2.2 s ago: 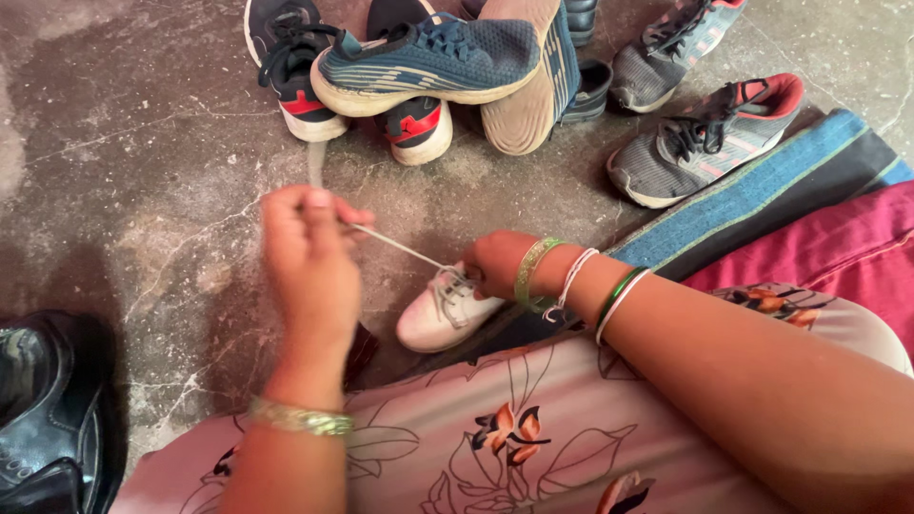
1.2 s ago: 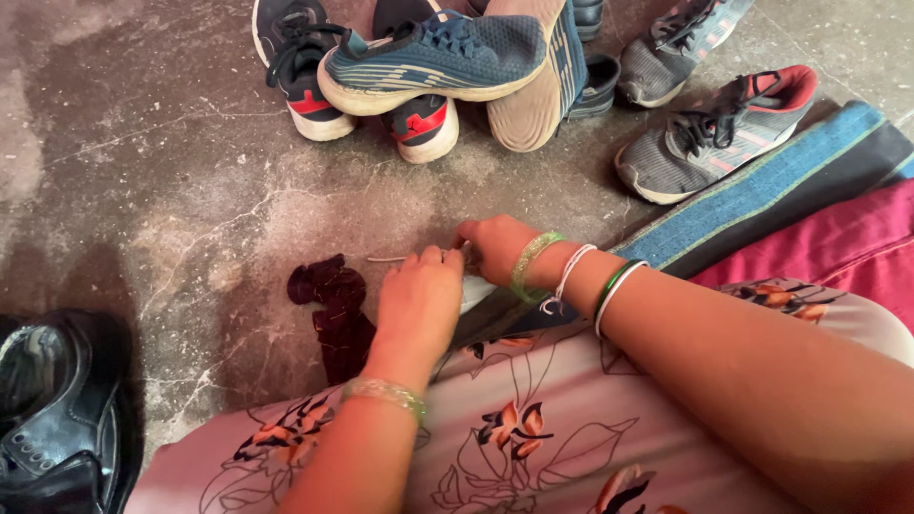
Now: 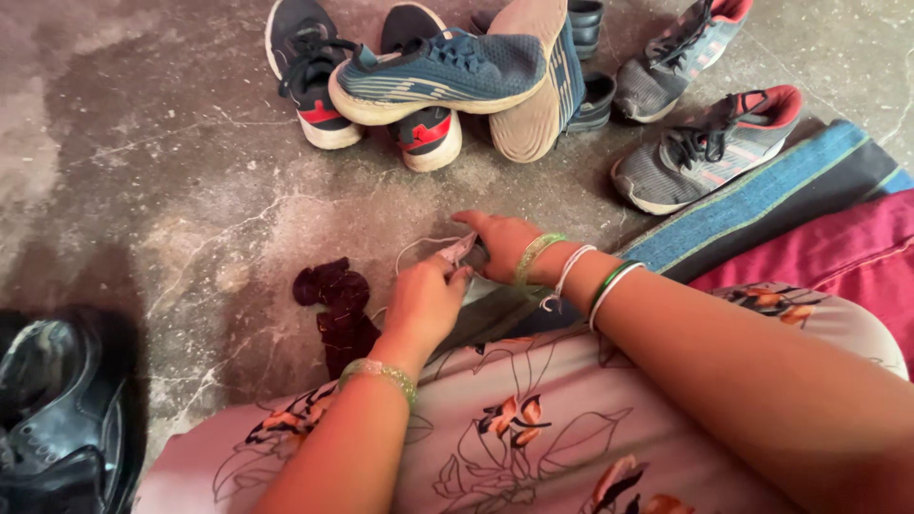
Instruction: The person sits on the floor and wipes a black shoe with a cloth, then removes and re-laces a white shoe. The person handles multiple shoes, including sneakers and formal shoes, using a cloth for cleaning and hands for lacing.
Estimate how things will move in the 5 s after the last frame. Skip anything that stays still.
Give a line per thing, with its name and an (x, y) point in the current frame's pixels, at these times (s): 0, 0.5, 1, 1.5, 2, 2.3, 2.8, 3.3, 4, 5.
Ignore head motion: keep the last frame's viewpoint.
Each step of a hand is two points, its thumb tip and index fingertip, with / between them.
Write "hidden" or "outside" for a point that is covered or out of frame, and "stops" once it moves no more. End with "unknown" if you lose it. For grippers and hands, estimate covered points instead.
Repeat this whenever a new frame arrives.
small white canvas shoe: (466, 268) (450, 286) (433, 277) (450, 290) (459, 284) (451, 289) stops
white shoelace: (406, 253) (447, 274) (414, 334) (390, 386) (456, 273) (442, 285) (213, 346) (331, 331) (296, 270) (264, 369)
left hand: (463, 268)/(450, 278) (438, 260)/(440, 265) (368, 231)/(385, 241) (365, 280)/(355, 291) (444, 283)/(442, 286) (421, 243)/(427, 261) (74, 286)/(108, 304) (425, 278)/(427, 242) (283, 220)/(279, 216) (222, 258)/(192, 253)
right hand: (475, 271)/(453, 212) (477, 277)/(430, 216) (466, 284)/(446, 231) (480, 283)/(469, 251) (473, 285)/(479, 265) (474, 292)/(477, 280) (475, 287)/(476, 279) (471, 290)/(475, 281) stops

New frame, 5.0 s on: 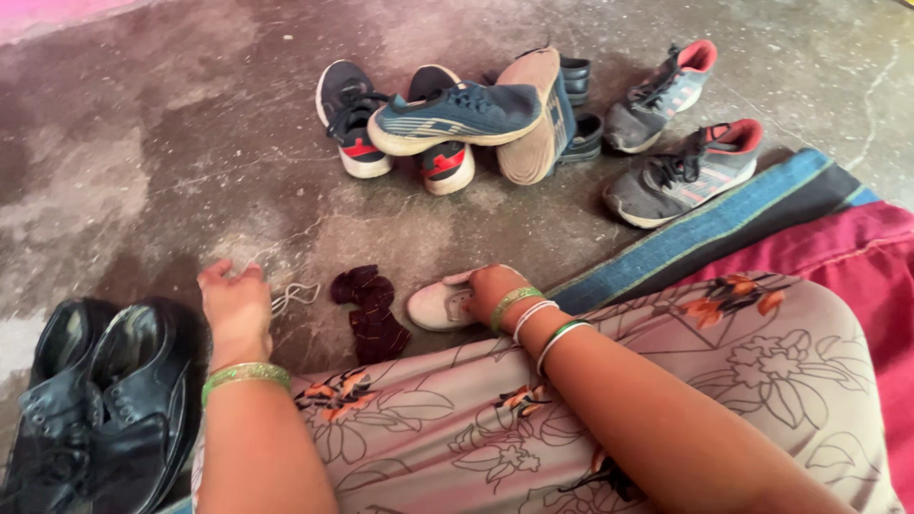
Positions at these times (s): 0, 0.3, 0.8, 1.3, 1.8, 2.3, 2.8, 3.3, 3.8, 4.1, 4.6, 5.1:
small white canvas shoe: (453, 301) (451, 318) (467, 314) (467, 314) (467, 314) (467, 314) (467, 314) (467, 314) (467, 314) (467, 314) (467, 314) hidden
small white canvas shoe: hidden hidden hidden hidden hidden (501, 111) (482, 124) (477, 133) (463, 144) (424, 184) (414, 285) (434, 277)
white shoelace: hidden hidden hidden hidden hidden (489, 112) (489, 112) (478, 126) (462, 130) (427, 174) (425, 270) (431, 276)
blue sneaker with cream sole: (456, 117) (456, 117) (456, 117) (456, 117) (425, 100) (381, 64) (345, 90) stops
blue sneaker with cream sole: (536, 119) (536, 119) (536, 119) (532, 123) (523, 94) (436, 72) (442, 73) (396, 78) stops
black sneaker with red heel: (444, 146) (444, 146) (444, 146) (444, 146) (444, 146) (444, 146) (463, 118) (427, 107) (396, 128) stops
left hand: (255, 269)/(231, 265) (332, 272)/(306, 259) (492, 291)/(488, 261) (456, 286)/(453, 259) (415, 165)/(377, 124) (374, 114)/(358, 94) (456, 127)/(460, 114) (415, 153)/(415, 141) (417, 269)/(397, 234) (391, 260)/(390, 247) (404, 287)/(401, 264) (423, 277)/(418, 270)
right hand: (469, 304)/(474, 293) (472, 291)/(484, 288) (534, 214)/(549, 207) (515, 169)/(565, 174) (492, 143)/(534, 119) (430, 108)/(423, 68) (506, 120)/(503, 98) (486, 135)/(485, 122) (467, 138)/(462, 109) (442, 190)/(436, 165) (450, 289)/(438, 235) (481, 220)/(434, 242)

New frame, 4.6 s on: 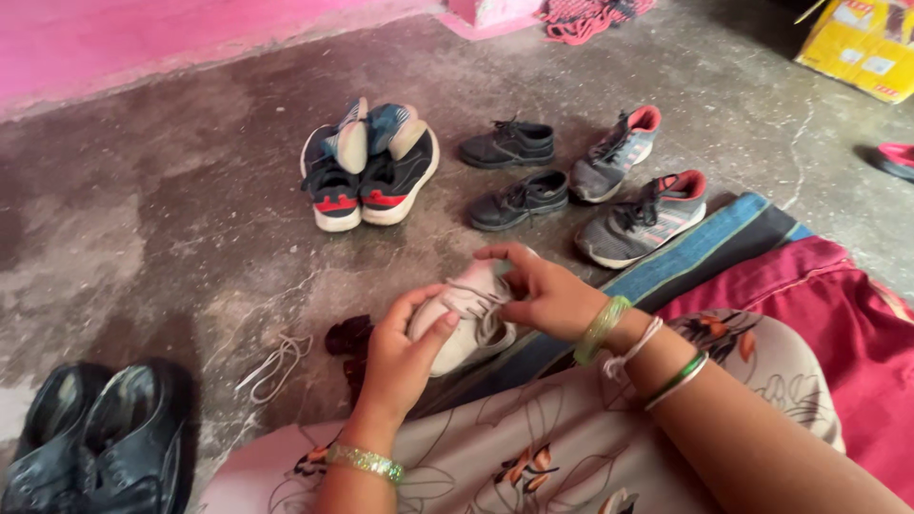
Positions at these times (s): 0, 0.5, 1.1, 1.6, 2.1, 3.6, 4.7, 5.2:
small white canvas shoe: (461, 314) (483, 306) (485, 317) (472, 331) (492, 315) (476, 302) (497, 262) (476, 279)
white shoelace: (476, 300) (482, 305) (475, 298) (474, 333) (488, 321) (494, 303) (490, 305) (512, 282)
left hand: (452, 317)/(444, 293) (470, 306)/(463, 298) (461, 285)/(456, 286) (408, 288)/(390, 274) (485, 321)/(476, 314) (481, 308)/(474, 306) (375, 288)/(357, 283) (490, 301)/(481, 288)
right hand: (498, 317)/(481, 262) (534, 250)/(479, 270) (510, 263)/(484, 274) (499, 277)/(486, 277) (499, 273)/(499, 264) (488, 282)/(480, 279) (530, 283)/(531, 241) (512, 284)/(506, 257)

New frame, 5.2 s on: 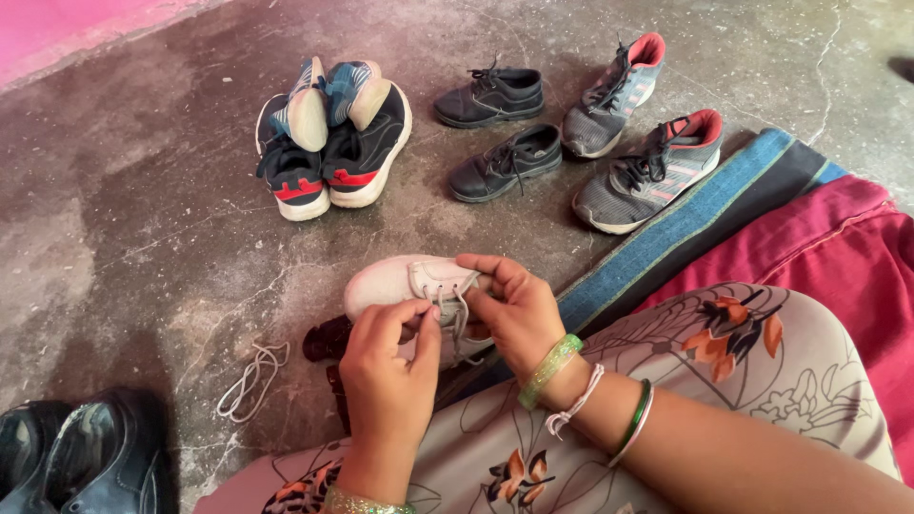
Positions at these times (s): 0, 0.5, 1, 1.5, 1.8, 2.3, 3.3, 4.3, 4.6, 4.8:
small white canvas shoe: (426, 290) (442, 286) (416, 288) (427, 282) (427, 274) (427, 278) (420, 292) (446, 260) (435, 274) (430, 284)
white shoelace: (450, 296) (442, 305) (427, 314) (425, 311) (433, 311) (429, 299) (413, 310) (345, 319) (423, 304) (422, 312)
left hand: (434, 316)/(423, 303) (433, 318)/(425, 314) (412, 307)/(419, 310) (418, 306)/(405, 299) (413, 310)/(405, 300) (357, 323)/(335, 308) (388, 319)/(405, 316) (282, 313)/(259, 329) (404, 320)/(379, 299) (407, 319)/(392, 309)
right hand: (464, 291)/(457, 262) (454, 299)/(452, 272) (438, 308)/(416, 264) (454, 297)/(428, 260) (463, 287)/(443, 253) (462, 270)/(453, 252) (452, 286)/(441, 262) (479, 255)/(477, 234) (450, 276)/(447, 254) (440, 290)/(441, 257)

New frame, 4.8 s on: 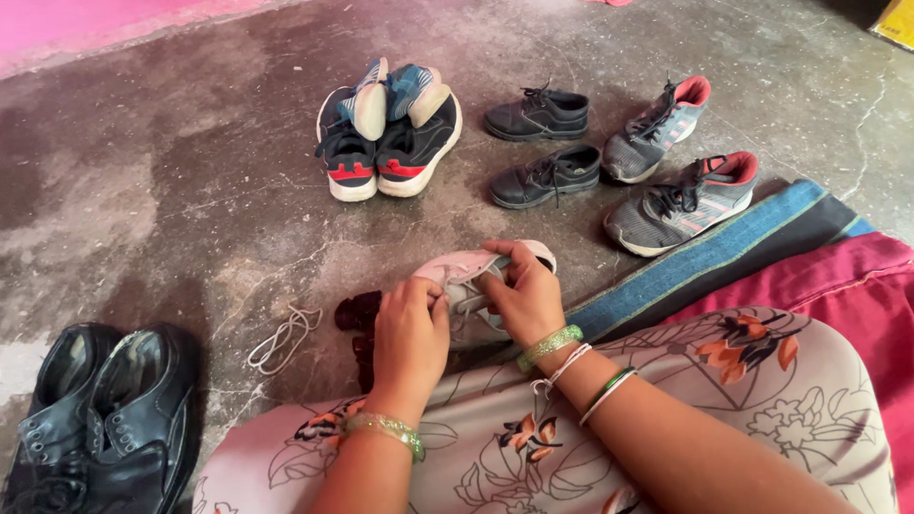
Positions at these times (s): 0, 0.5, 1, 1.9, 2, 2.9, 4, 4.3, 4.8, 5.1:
small white canvas shoe: (471, 273) (455, 299) (428, 322) (445, 331) (450, 330) (457, 326) (451, 335) (429, 316) (449, 305) (452, 311)
white shoelace: (461, 297) (402, 285) (333, 300) (443, 314) (449, 315) (459, 306) (448, 314) (400, 290) (443, 300) (438, 321)
left hand: (447, 301)/(434, 290) (368, 272)/(364, 261) (251, 282)/(228, 280) (434, 317)/(435, 308) (441, 317)/(449, 305) (455, 314)/(451, 309) (432, 324)/(446, 307) (379, 282)/(391, 277) (426, 302)/(412, 310) (427, 300)/(431, 302)
right hand: (479, 279)/(484, 250) (487, 279)/(484, 256) (461, 295)/(467, 280) (462, 333)/(446, 288) (463, 330)/(446, 280) (463, 317)/(455, 271) (465, 318)/(453, 289) (469, 310)/(460, 289) (475, 304)/(470, 294) (457, 330)/(454, 311)

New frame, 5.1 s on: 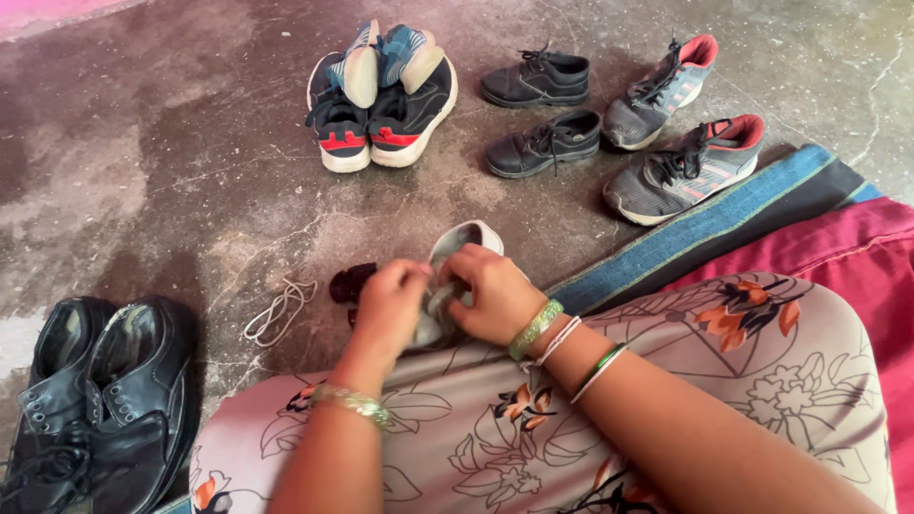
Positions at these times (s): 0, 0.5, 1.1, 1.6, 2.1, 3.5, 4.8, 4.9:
small white canvas shoe: (447, 281) (457, 262) (457, 296) (449, 266) (435, 256) (443, 254) (460, 246) (462, 247)
white shoelace: (434, 293) (433, 283) (448, 305) (404, 275) (416, 277) (468, 270) (460, 253) (476, 260)
left hand: (422, 272)/(427, 274) (422, 279)/(427, 289) (443, 292)/(448, 305) (361, 273)/(364, 291) (390, 268)/(384, 268) (448, 304)/(437, 323) (440, 286)/(441, 307) (468, 298)/(449, 317)
right hand: (452, 300)/(449, 281) (462, 272)/(465, 261) (449, 268)/(466, 240) (468, 253)/(483, 252) (468, 249)/(479, 241) (474, 251)/(469, 239) (491, 231)/(499, 224) (492, 230)/(500, 223)

